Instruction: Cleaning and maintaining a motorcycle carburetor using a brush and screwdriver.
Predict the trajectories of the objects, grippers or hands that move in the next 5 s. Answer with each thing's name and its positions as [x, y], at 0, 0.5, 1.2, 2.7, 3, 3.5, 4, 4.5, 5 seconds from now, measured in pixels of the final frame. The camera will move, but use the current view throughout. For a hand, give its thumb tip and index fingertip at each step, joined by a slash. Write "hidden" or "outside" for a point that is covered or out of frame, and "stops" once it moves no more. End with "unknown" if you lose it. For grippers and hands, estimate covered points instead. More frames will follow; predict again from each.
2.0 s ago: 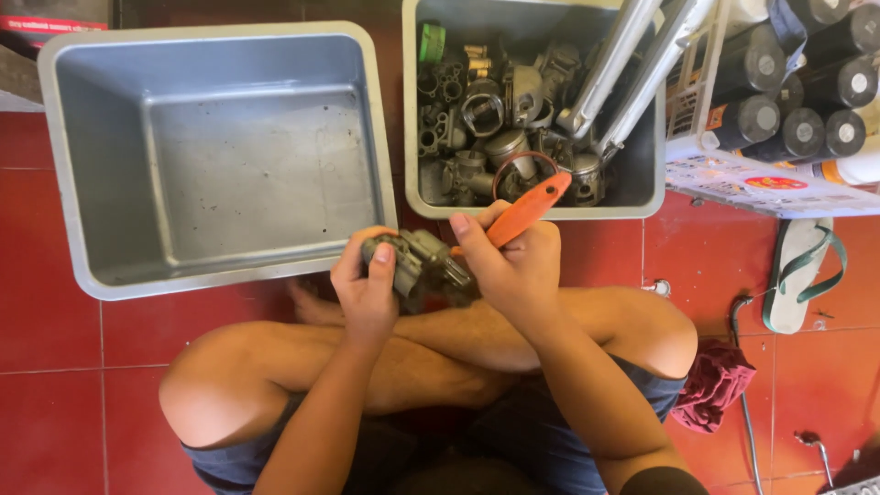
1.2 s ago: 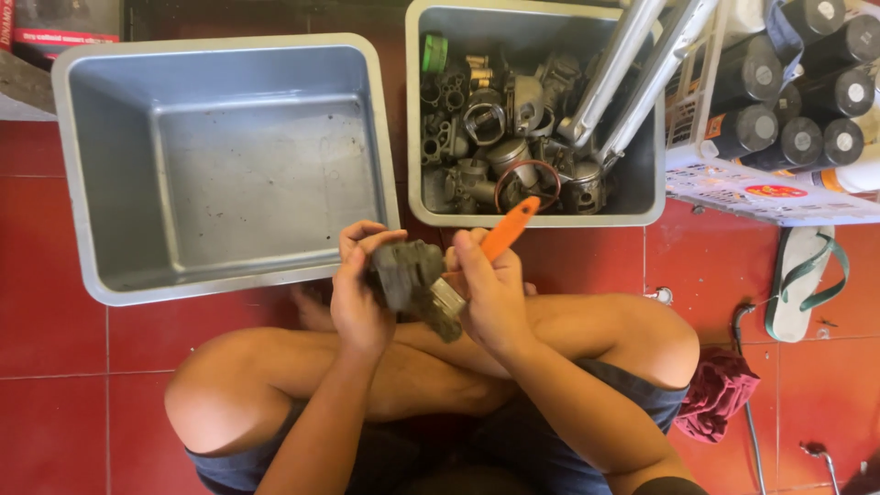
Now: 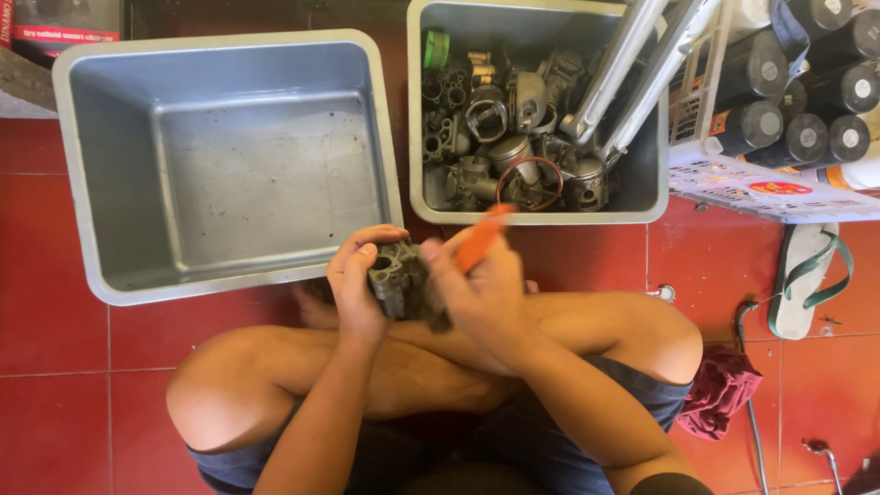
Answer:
orange-handled brush: [467, 257] [514, 236] [522, 241] [471, 257] [516, 262] [464, 325] [508, 262] [470, 270] [484, 271]
left hand: [371, 248]/[397, 241] [387, 265]/[381, 234] [380, 271]/[367, 247] [364, 223]/[412, 211] [352, 227]/[387, 213] [385, 240]/[414, 229] [370, 235]/[422, 235] [371, 231]/[413, 233] [380, 238]/[421, 236]
right hand: [426, 252]/[439, 271] [478, 217]/[479, 248] [501, 212]/[487, 246] [454, 249]/[441, 276] [472, 271]/[478, 253] [402, 320]/[431, 328] [456, 237]/[472, 253] [427, 272]/[444, 297] [439, 241]/[456, 250]

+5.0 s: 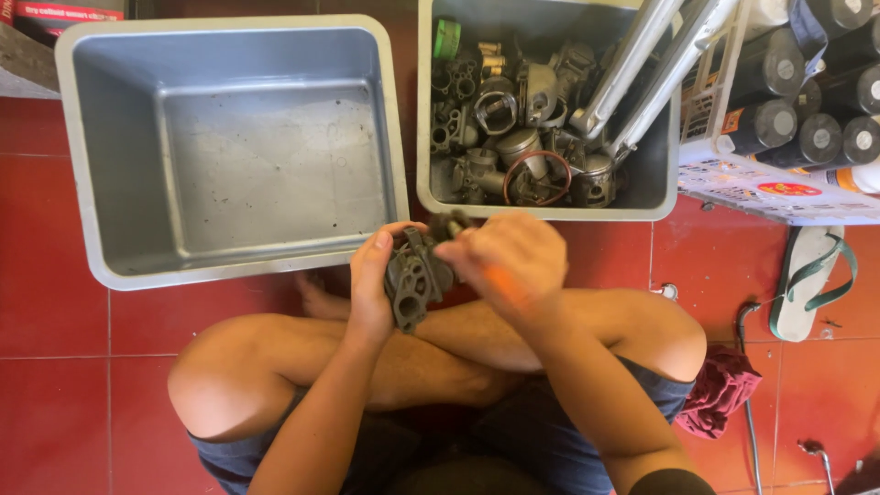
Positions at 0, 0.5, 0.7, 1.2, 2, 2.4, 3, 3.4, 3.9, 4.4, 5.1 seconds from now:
grey metal carburetor body: [415, 276] [415, 281] [410, 279] [403, 271] [407, 277] [412, 269] [405, 274] [403, 280] [391, 277] [407, 278] [406, 273]
orange-handled brush: [488, 268] [479, 326] [530, 249] [472, 258] [488, 247] [468, 303] [526, 257] [521, 261] [471, 310] [459, 360] [476, 305]
left hand: [383, 233]/[424, 232] [367, 241]/[430, 235] [365, 243]/[415, 233] [366, 252]/[381, 218] [364, 261]/[401, 230] [375, 255]/[406, 226] [362, 246]/[401, 225] [368, 248]/[410, 232] [349, 235]/[408, 232] [368, 239]/[418, 235] [367, 232]/[411, 227]
right hand: [444, 238]/[460, 247] [411, 321]/[439, 320] [480, 235]/[491, 251] [493, 206]/[464, 248] [483, 219]/[457, 252] [421, 305]/[442, 304] [477, 250]/[489, 270] [471, 248]/[479, 265] [421, 324]/[446, 330] [421, 337]/[425, 335] [437, 313]/[425, 302]

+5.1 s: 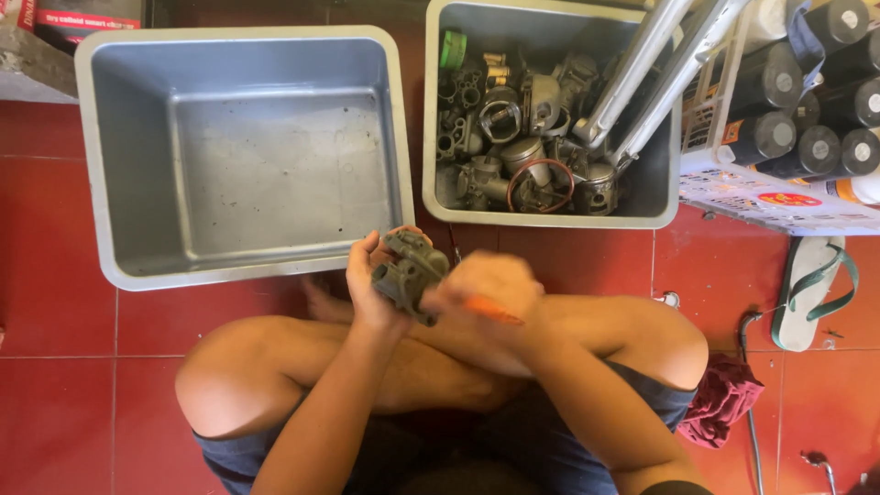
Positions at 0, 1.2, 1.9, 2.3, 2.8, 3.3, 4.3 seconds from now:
grey metal carburetor body: [410, 274] [419, 257] [398, 250] [384, 247] [402, 252] [413, 267] [405, 277]
orange-handled brush: [478, 305] [508, 225] [486, 274] [490, 285] [479, 310] [473, 318] [473, 252]
left hand: [372, 232]/[416, 229] [387, 230]/[417, 204] [343, 223]/[404, 211] [336, 224]/[398, 206] [336, 232]/[400, 212] [342, 231]/[416, 221] [342, 228]/[395, 252]
right hand: [440, 313]/[429, 301] [509, 194]/[480, 215] [447, 255]/[451, 243] [449, 270]/[454, 253] [449, 293]/[435, 283] [422, 301]/[443, 304] [446, 262]/[446, 269]

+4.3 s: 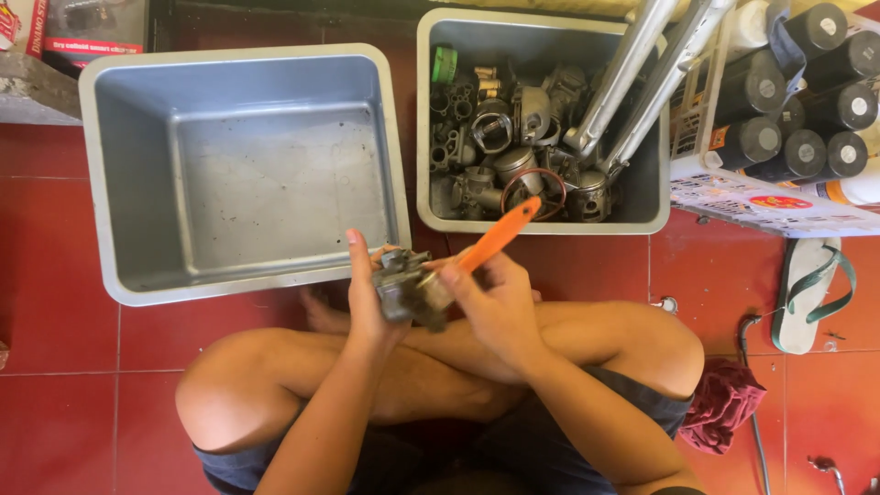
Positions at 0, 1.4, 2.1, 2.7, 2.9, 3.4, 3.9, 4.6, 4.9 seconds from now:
grey metal carburetor body: [404, 286] [406, 302] [395, 303] [390, 297] [388, 290] [380, 252] [402, 258] [369, 222] [376, 213]
orange-handled brush: [470, 260] [471, 338] [489, 302] [502, 307] [491, 247] [416, 275] [431, 277] stops
clear and red screwdriver: hidden hidden hidden hidden [459, 281] hidden hidden [477, 224] [490, 203]
left hand: [342, 239]/[394, 261] [364, 280]/[437, 243] [346, 282]/[426, 247] [338, 277]/[416, 245] [337, 265]/[406, 242] [350, 228]/[372, 225] [364, 232]/[395, 222] [296, 176]/[394, 175] [328, 170]/[384, 170]
right hand: [443, 270]/[444, 278] [452, 342]/[445, 320] [456, 322]/[462, 294] [461, 296]/[478, 302] [460, 257]/[481, 271] [417, 283]/[430, 271] [452, 264]/[445, 252] [456, 270]/[445, 189] [452, 205]/[443, 191]

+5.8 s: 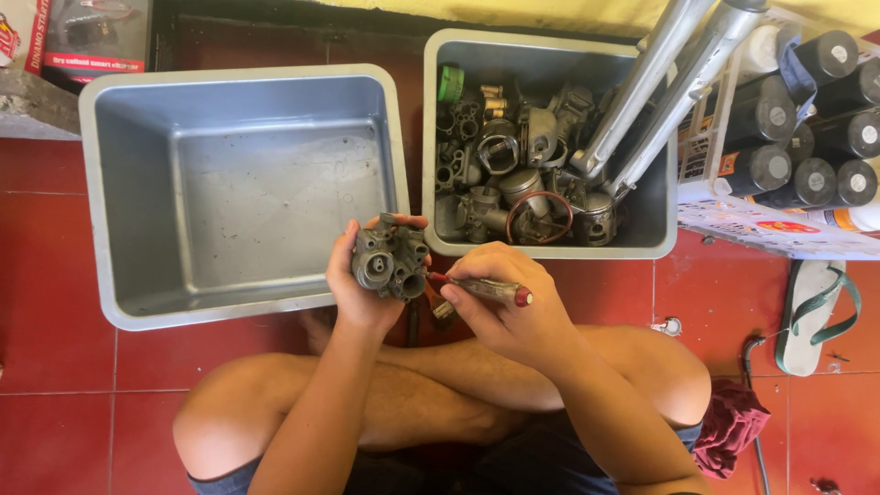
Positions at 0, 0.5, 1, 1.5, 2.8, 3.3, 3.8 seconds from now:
grey metal carburetor body: [390, 258] [387, 250] [386, 252] [393, 269] [404, 258] [404, 258] [414, 260]
clear and red screwdriver: [478, 287] [474, 272] [466, 274] [539, 335] [483, 271] [468, 260] [475, 262]
left hand: [347, 220]/[396, 216] [339, 219]/[378, 209] [340, 225]/[378, 209] [353, 230]/[404, 228] [432, 275]/[409, 233] [423, 265]/[407, 225] [450, 294]/[427, 222]
right hand: [445, 285]/[456, 278] [466, 271]/[466, 267] [460, 281]/[465, 271] [533, 343]/[557, 321] [488, 272]/[475, 266] [471, 267]/[473, 257] [479, 272]/[472, 259]

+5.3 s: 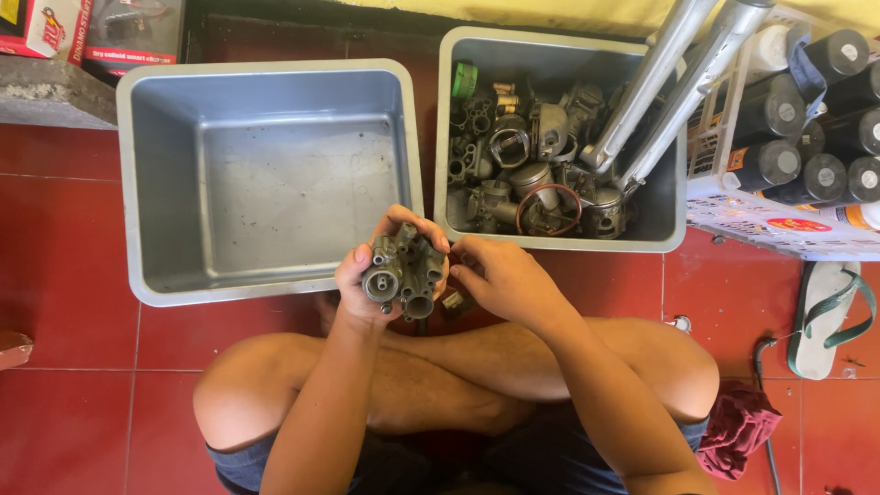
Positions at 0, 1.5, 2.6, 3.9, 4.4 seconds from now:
grey metal carburetor body: [403, 271] [392, 250] [420, 278] [425, 325] [409, 310]
orange-handled brush: [452, 297] [467, 301] [521, 305] [529, 287] [524, 277]
left hand: [357, 248]/[416, 227] [322, 232]/[400, 196] [378, 240]/[418, 242] [381, 295]/[484, 231] [359, 258]/[464, 232]
right hand: [456, 272]/[453, 259] [448, 287]/[462, 292] [504, 324]/[497, 305] [505, 301]/[503, 279] [516, 290]/[511, 278]

